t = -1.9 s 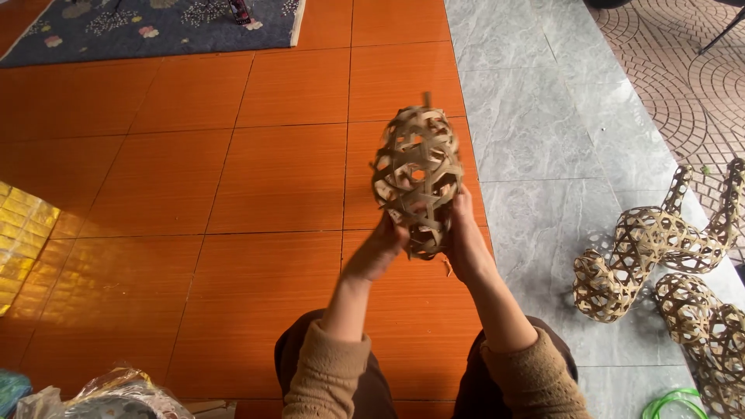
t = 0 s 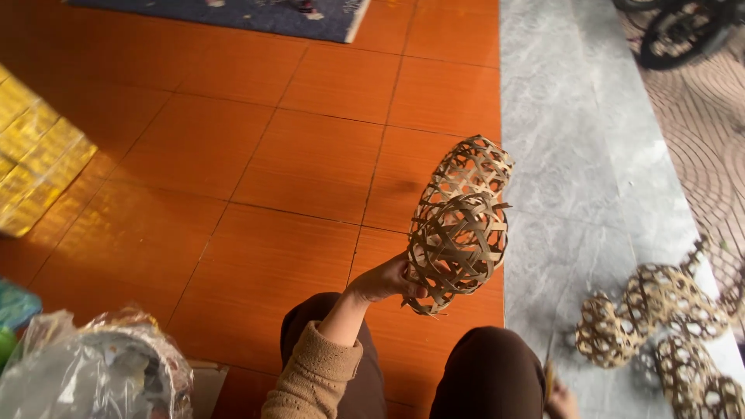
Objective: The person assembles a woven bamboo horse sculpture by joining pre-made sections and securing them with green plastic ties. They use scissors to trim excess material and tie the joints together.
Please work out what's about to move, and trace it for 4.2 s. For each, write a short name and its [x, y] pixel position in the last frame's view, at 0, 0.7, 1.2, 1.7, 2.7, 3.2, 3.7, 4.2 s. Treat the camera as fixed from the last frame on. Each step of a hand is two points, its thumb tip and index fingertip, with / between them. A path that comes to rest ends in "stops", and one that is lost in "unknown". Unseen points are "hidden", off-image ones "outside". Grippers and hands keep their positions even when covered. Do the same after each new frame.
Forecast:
woven bamboo horse frame: [461, 219] [490, 252] [498, 258] [492, 263] [423, 185] [433, 186] [440, 194] [446, 198]
scissors with brass-coloured handles: hidden [553, 319] [566, 343] [549, 346] [448, 270] [440, 258] [462, 278] [437, 316]
left hand: [431, 293]/[446, 242] [452, 330]/[477, 304] [461, 336]/[489, 296] [465, 344]/[495, 300] [392, 223]/[402, 200] [395, 216]/[408, 205] [399, 222]/[428, 206] [402, 218]/[438, 215]

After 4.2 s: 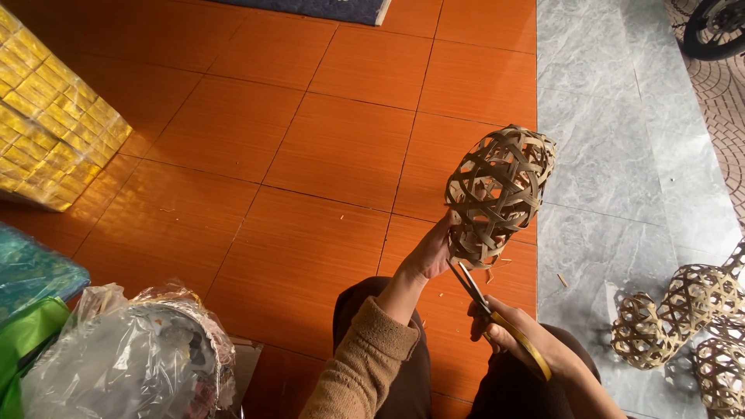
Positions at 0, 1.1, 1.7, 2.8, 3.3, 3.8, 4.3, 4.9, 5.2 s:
woven bamboo horse frame: [499, 192] [509, 196] [513, 198] [518, 202] [521, 203] [529, 207] [512, 197] [514, 201] [521, 213]
scissors with brass-coloured handles: [491, 314] [478, 288] [484, 293] [484, 294] [483, 298] [491, 300] [476, 317] [528, 322] [571, 346]
left hand: [453, 211]/[488, 209] [467, 222]/[502, 211] [473, 222]/[508, 225] [507, 256]/[521, 241] [504, 254]/[514, 240] [482, 271]/[491, 237] [487, 231]/[501, 219] [493, 238]/[497, 207] [507, 264]/[509, 244]
right hand: [489, 329]/[467, 318] [485, 277]/[452, 303] [483, 288]/[465, 302] [502, 280]/[460, 296] [514, 289]/[462, 297] [515, 290]/[472, 300] [486, 320]/[446, 317] [504, 326]/[528, 326] [541, 345]/[570, 353]

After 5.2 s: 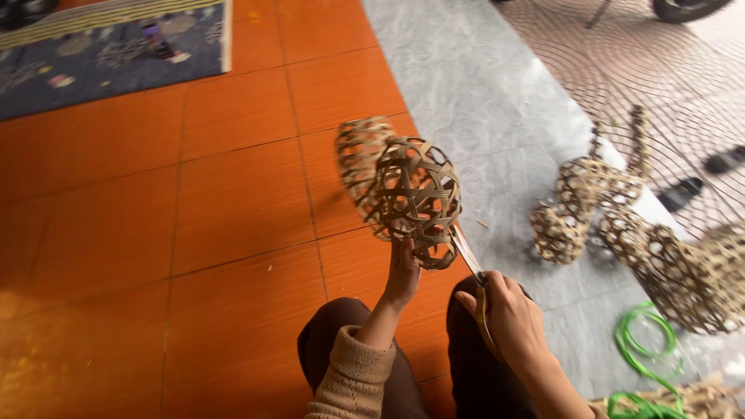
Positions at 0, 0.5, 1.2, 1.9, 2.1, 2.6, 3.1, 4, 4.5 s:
woven bamboo horse frame: [399, 192] [380, 203] [397, 189] [415, 165] [404, 154] [418, 169] [430, 176] [446, 170] [441, 177]
scissors with brass-coloured handles: [481, 283] [494, 292] [483, 298] [531, 286] [527, 299] hidden hidden hidden hidden
left hand: [407, 240]/[405, 222] [448, 250]/[436, 221] [403, 245]/[400, 221] [407, 190]/[418, 175] [385, 174]/[401, 157] [387, 185]/[414, 180] [424, 207]/[420, 185] [426, 214]/[421, 207] [426, 211]/[420, 208]
right hand: [459, 295]/[484, 288] [474, 297]/[499, 299] [473, 302]/[481, 292] [510, 289]/[508, 279] [512, 298]/[521, 302] [466, 256]/[472, 234] [425, 252]/[441, 233] [438, 246]/[453, 225] [436, 252]/[450, 227]

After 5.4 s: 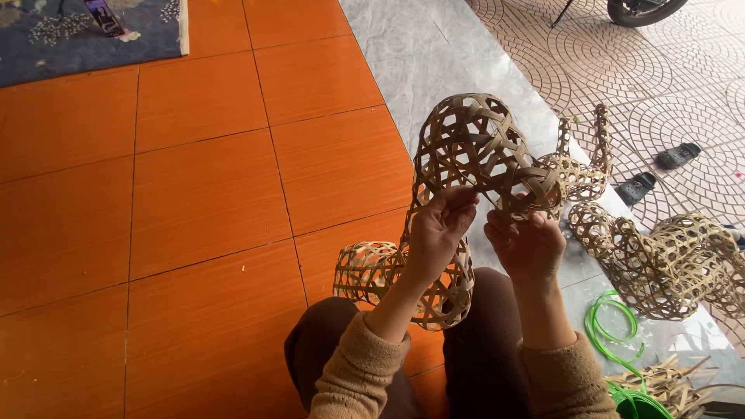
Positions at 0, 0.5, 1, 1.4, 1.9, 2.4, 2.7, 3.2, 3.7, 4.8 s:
woven bamboo horse frame: [442, 215] [441, 216] [442, 218] [444, 219] [442, 221] [443, 223] [444, 224] [448, 224] [459, 218] [480, 197]
left hand: [474, 212]/[472, 192] [470, 209]/[453, 185] [472, 207]/[455, 180] [461, 204]/[462, 189] [457, 204]/[454, 205] [457, 209]/[451, 214] [459, 209]/[452, 216] [454, 227]/[449, 225] [429, 237]/[441, 229] [447, 228]/[452, 227]
right hand: [535, 222]/[524, 215] [524, 223]/[519, 220] [521, 230]/[511, 221] [503, 243]/[498, 221] [480, 252]/[486, 230] [476, 257]/[487, 227] [474, 255]/[487, 228] [494, 278]/[489, 231] [475, 311]/[492, 269] [461, 277]/[486, 256]

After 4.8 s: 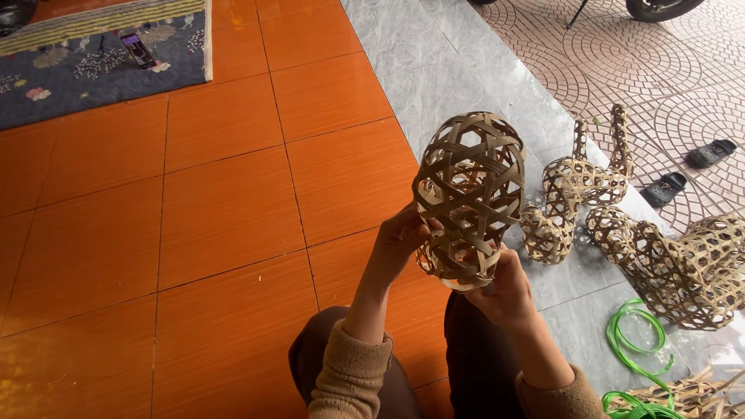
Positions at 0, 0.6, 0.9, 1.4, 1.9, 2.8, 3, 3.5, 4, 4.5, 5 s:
woven bamboo horse frame: [468, 200] [473, 196] [365, 234] [328, 211] [306, 233] [317, 242] [299, 254] [297, 262] [297, 269] [303, 257] [299, 263]
left hand: [432, 231]/[440, 230] [474, 239]/[475, 198] [473, 249]/[474, 218] [478, 293]/[476, 252] [467, 285]/[457, 249] [467, 286]/[471, 261] [471, 285]/[473, 257] [467, 290]/[464, 258] [484, 288]/[473, 252] [481, 285]/[472, 256] [485, 297]/[477, 263]
right hand: [455, 280]/[478, 258] [476, 263]/[488, 243] [463, 304]/[463, 287] [459, 312]/[482, 275] [453, 306]/[472, 277] [463, 304]/[477, 280] [467, 299]/[481, 265] [479, 267]/[479, 252] [478, 265]/[481, 259] [480, 258]/[483, 252] [483, 250]/[491, 248]

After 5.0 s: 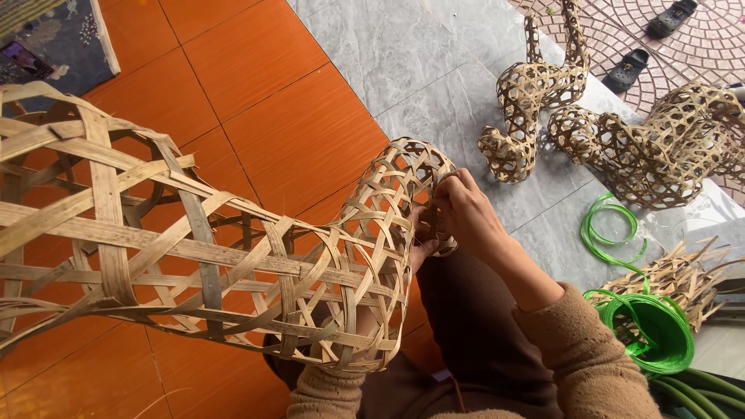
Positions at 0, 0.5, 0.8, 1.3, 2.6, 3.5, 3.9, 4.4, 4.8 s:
woven bamboo horse frame: [247, 265] [236, 227] [290, 178] [343, 165] [289, 192] [331, 171] [324, 167] [324, 165] [317, 190]
left hand: [452, 243]/[439, 210] [429, 211]/[425, 203] [361, 187]/[369, 184] [295, 197]/[306, 188] [327, 226]/[268, 214] [342, 216]/[305, 201] [343, 205]/[298, 197] [348, 207]/[318, 197] [351, 219]/[326, 205]
right hand: [434, 200]/[441, 197] [433, 191]/[442, 172] [479, 187]/[465, 175] [364, 242]/[352, 189] [309, 220]/[290, 201] [357, 185]/[338, 188] [349, 178]/[328, 184] [318, 195]/[263, 177] [310, 186]/[222, 182]

